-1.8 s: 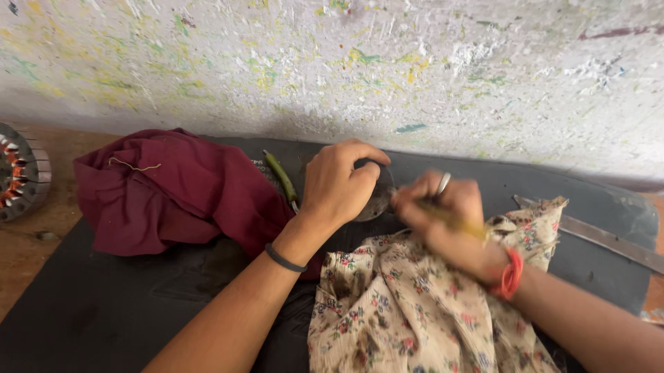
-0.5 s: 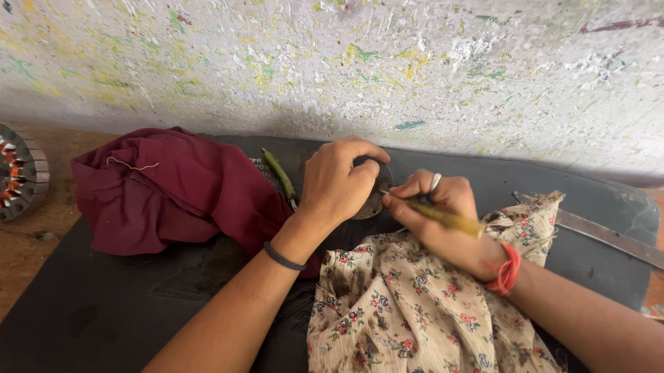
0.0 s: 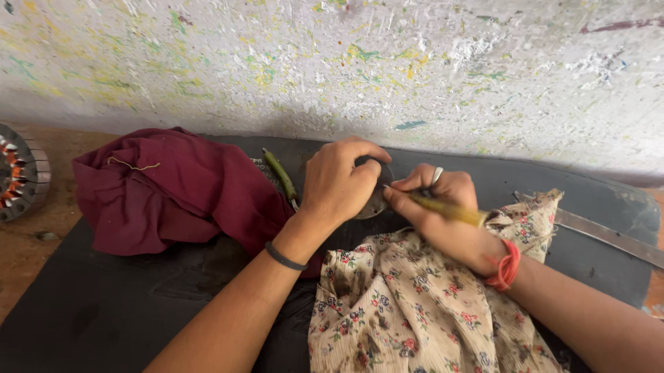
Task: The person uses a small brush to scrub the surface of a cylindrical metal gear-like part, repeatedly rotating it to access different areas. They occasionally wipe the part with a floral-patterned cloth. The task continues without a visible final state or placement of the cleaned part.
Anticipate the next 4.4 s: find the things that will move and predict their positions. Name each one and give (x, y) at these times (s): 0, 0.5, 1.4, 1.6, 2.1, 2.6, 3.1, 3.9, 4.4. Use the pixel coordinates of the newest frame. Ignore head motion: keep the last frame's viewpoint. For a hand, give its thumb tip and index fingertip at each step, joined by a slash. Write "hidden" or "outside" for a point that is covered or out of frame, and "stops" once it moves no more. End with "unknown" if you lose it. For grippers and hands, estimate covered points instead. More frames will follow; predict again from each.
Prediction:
round metal part with central hub: (369, 191) (370, 190) (366, 194) (369, 196) (359, 180) (355, 180) (363, 182) stops
yellow-handled screwdriver: (436, 206) (436, 205) (472, 170) (427, 157) (397, 187) stops
cream floral cloth: (423, 304) (423, 304) (423, 304) (423, 304) (423, 304) (423, 304) (423, 304) (418, 337) (425, 295)
left hand: (372, 163)/(384, 160) (377, 154)/(383, 160) (365, 157)/(377, 144) (376, 161)/(385, 143) (364, 137)/(365, 119) (353, 139)/(351, 122) (338, 149)/(351, 130) (352, 151)/(364, 140) (354, 151)/(365, 142)
right hand: (391, 206)/(394, 206) (390, 201)/(394, 202) (432, 152)/(430, 163) (418, 179)/(432, 191) (423, 208)/(379, 185) (426, 208)/(389, 199) (375, 249)/(341, 193) (353, 284)/(358, 256) (388, 189)/(378, 167)

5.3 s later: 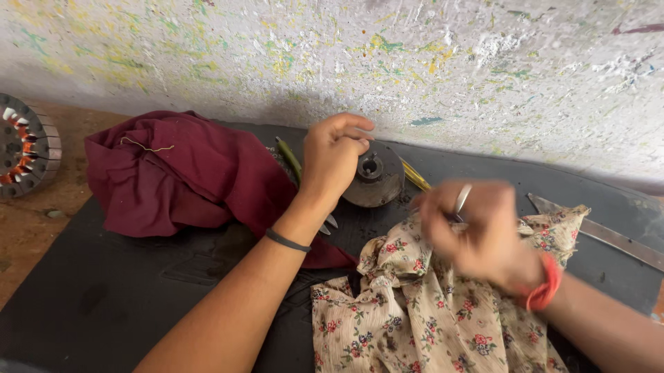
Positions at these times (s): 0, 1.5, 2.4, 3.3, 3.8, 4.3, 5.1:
yellow-handled screwdriver: (419, 180) (464, 196) (455, 203) (458, 212) (459, 215) (459, 213) (439, 224)
left hand: (362, 142)/(372, 128) (380, 159)/(386, 148) (379, 160)/(385, 147) (380, 161)/(388, 149) (380, 163)/(387, 152) (380, 163)/(388, 149) (392, 161)/(386, 146)
right hand: (420, 199)/(425, 213) (418, 188)/(439, 187) (413, 194)/(430, 194) (411, 199)/(427, 201) (410, 200)/(431, 206) (413, 202)/(432, 202) (399, 218)/(407, 209)

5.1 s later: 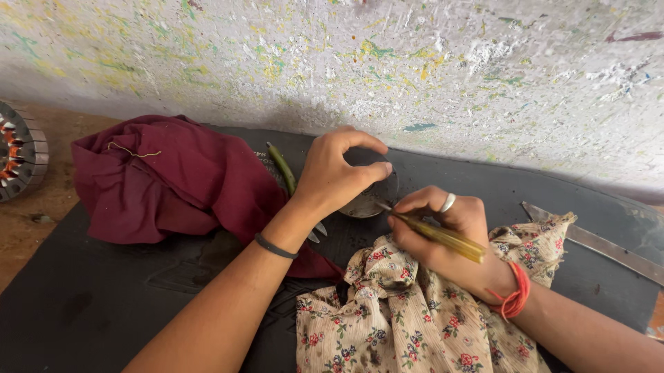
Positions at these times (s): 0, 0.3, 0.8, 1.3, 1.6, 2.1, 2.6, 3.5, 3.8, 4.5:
yellow-handled screwdriver: (432, 232) (409, 239) (418, 228) (427, 213) (427, 202) (427, 221) (428, 217) (431, 228) (440, 210) (431, 234)
left hand: (386, 168)/(381, 152) (373, 147)/(377, 148) (358, 155)/(374, 149) stops
right hand: (393, 224)/(401, 216) (373, 224)/(386, 219) (381, 210)/(397, 209) (389, 195)/(398, 196) (393, 189)/(400, 190) (388, 204)/(399, 205) (389, 201)/(401, 206) (389, 212)/(395, 213) (400, 199)/(406, 200) (392, 218)/(401, 219)

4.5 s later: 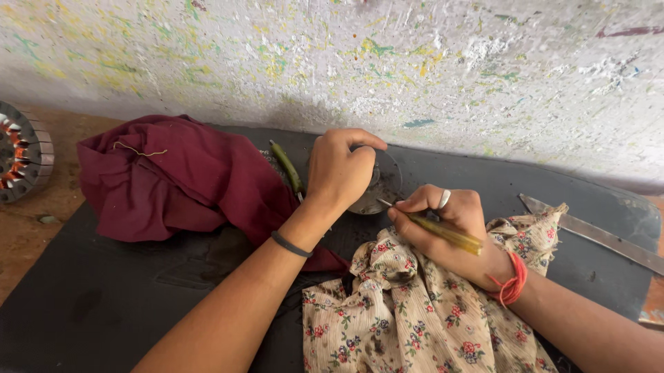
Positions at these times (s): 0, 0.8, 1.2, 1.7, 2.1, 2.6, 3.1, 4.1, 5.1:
yellow-handled screwdriver: (433, 227) (440, 227) (442, 213) (445, 219) (452, 210) (454, 210) (456, 207) (457, 211) (453, 216)
right hand: (395, 211)/(403, 213) (403, 209)/(410, 214) (410, 200)/(417, 206) (410, 204)/(420, 209) (410, 203)/(416, 207) (416, 201)/(425, 206) (415, 198)/(425, 204) (414, 200)/(420, 203) (416, 204)/(424, 208)

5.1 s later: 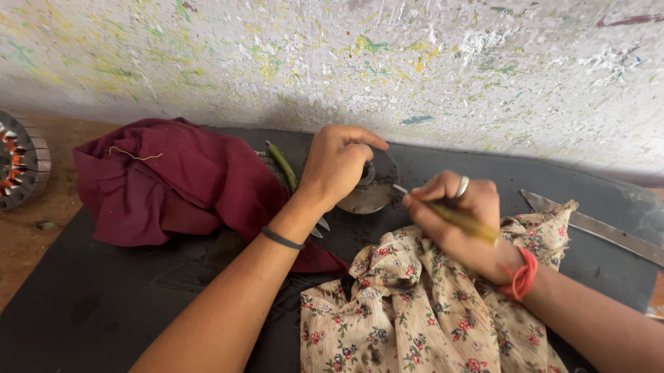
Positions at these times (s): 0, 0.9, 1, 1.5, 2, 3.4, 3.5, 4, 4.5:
yellow-handled screwdriver: (447, 213) (455, 205) (446, 222) (449, 221) (453, 210) (451, 221) (456, 204) (454, 197) (441, 201)
right hand: (410, 203)/(418, 206) (413, 196)/(422, 201) (407, 206)/(420, 214) (409, 205)/(422, 210) (412, 197)/(423, 202) (407, 205)/(420, 210) (414, 196)/(423, 198) (412, 193)/(420, 196) (396, 193)/(404, 197)

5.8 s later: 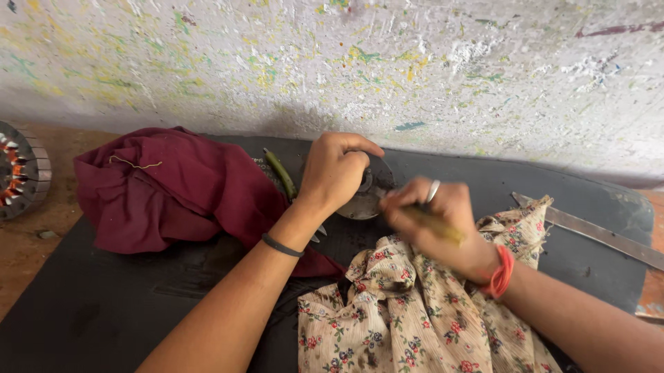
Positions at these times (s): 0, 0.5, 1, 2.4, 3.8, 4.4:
round metal part with central hub: (365, 186) (364, 188) (366, 188) (367, 186) (354, 180) (356, 180)
yellow-handled screwdriver: (421, 218) (420, 227) (428, 225) (449, 164) (399, 274) hidden
cream floral cloth: (420, 307) (420, 307) (420, 307) (420, 307) (421, 341) (443, 290)
left hand: (361, 162)/(377, 155) (362, 161)/(379, 155) (361, 160)/(378, 154) (358, 153)/(366, 149) (348, 148)/(360, 128) (360, 147)/(370, 133)
right hand: (385, 206)/(392, 207) (384, 212)/(397, 214) (391, 210)/(399, 212) (436, 179)/(445, 189) (443, 353)/(435, 341) (404, 181)/(392, 161)

